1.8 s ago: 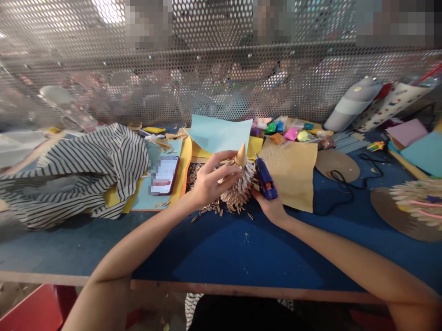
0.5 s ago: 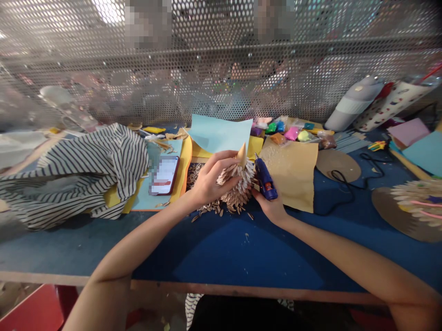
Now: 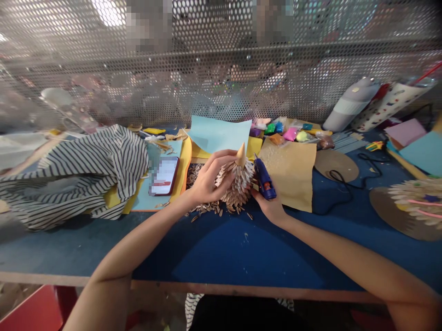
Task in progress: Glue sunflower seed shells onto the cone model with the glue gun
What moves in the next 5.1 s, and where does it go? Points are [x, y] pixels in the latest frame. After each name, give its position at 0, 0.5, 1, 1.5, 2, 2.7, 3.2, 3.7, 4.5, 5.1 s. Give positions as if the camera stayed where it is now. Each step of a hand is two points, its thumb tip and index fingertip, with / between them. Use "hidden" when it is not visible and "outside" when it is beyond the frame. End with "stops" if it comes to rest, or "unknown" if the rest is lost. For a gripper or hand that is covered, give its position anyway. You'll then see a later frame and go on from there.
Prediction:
left hand: [232, 175]/[240, 159] [233, 175]/[240, 161] [239, 181]/[238, 158] [217, 155]/[227, 149] [191, 175]/[198, 175] [194, 193]/[202, 190] [210, 194]/[212, 188] [197, 178]/[202, 174] [198, 182]/[207, 181] [202, 184]/[203, 184]

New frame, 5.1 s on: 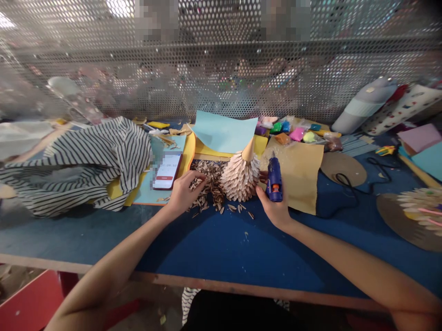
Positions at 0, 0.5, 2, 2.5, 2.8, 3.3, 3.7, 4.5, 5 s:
blue hot glue gun: [274, 178] [287, 183] [269, 208] [267, 208] stops
sunflower seed shell: [207, 178] [213, 184] [231, 182] [231, 183] [231, 183] [230, 182] stops
left hand: [204, 180]/[205, 180] [211, 185]/[211, 189] [227, 184]/[227, 185] [227, 184]/[228, 187] [226, 184]/[227, 187] [228, 184]/[225, 188] [229, 183]/[224, 189] [226, 181]/[222, 188] [226, 181]/[223, 187]
right hand: [256, 187]/[261, 177] [266, 187]/[269, 185] [254, 207]/[262, 216] [253, 205]/[261, 216] stops

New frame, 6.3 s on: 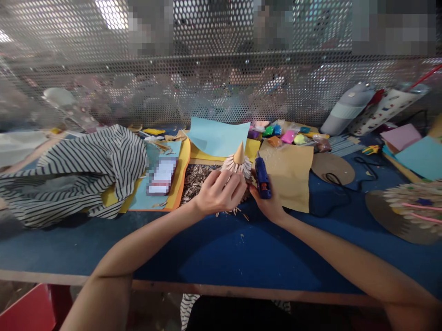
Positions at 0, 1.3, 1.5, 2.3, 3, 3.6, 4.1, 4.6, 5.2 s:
left hand: [242, 175]/[240, 179] [238, 172]/[234, 181] [237, 171]/[234, 180] [237, 172]/[234, 180] [229, 177]/[234, 176] [233, 180]/[230, 171] [232, 176]/[235, 174] stops
right hand: [248, 187]/[250, 175] [246, 191]/[251, 183] stops

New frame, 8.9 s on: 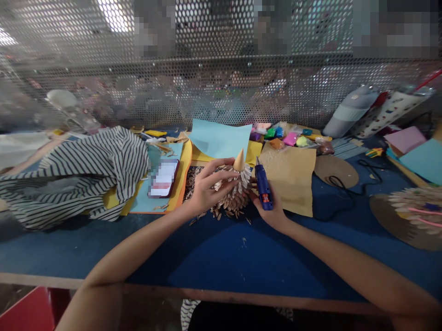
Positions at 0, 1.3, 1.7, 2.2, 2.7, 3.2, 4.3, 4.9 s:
left hand: [236, 180]/[239, 176] [237, 182]/[239, 170] [238, 181]/[236, 166] [238, 180]/[236, 165] [238, 180]/[235, 164] [210, 160]/[214, 152] [225, 215]/[224, 216] [241, 237]/[243, 223]

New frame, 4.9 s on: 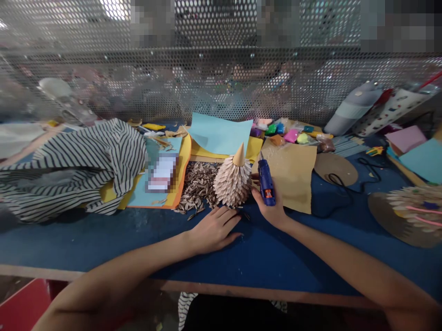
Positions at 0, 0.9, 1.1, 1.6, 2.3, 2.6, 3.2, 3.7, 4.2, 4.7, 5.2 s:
blue hot glue gun: [267, 182] [267, 182] [266, 182] [266, 182] [278, 184] [278, 191] [279, 210] [275, 213] [275, 213] [274, 214] hidden
sunflower seed shell: hidden hidden hidden hidden [207, 181] [207, 178] [230, 174] stops
left hand: [239, 232]/[242, 218] [201, 188]/[208, 185] [205, 187]/[211, 185] [203, 184]/[211, 181] [203, 182]/[204, 181] [204, 181]/[206, 178] [228, 173]/[226, 176] [230, 176]/[226, 180] [229, 178]/[227, 184] stops
right hand: [251, 189]/[253, 179] [251, 189]/[253, 180] [251, 190]/[253, 181] [252, 189]/[253, 181] [261, 188]/[261, 188] unknown

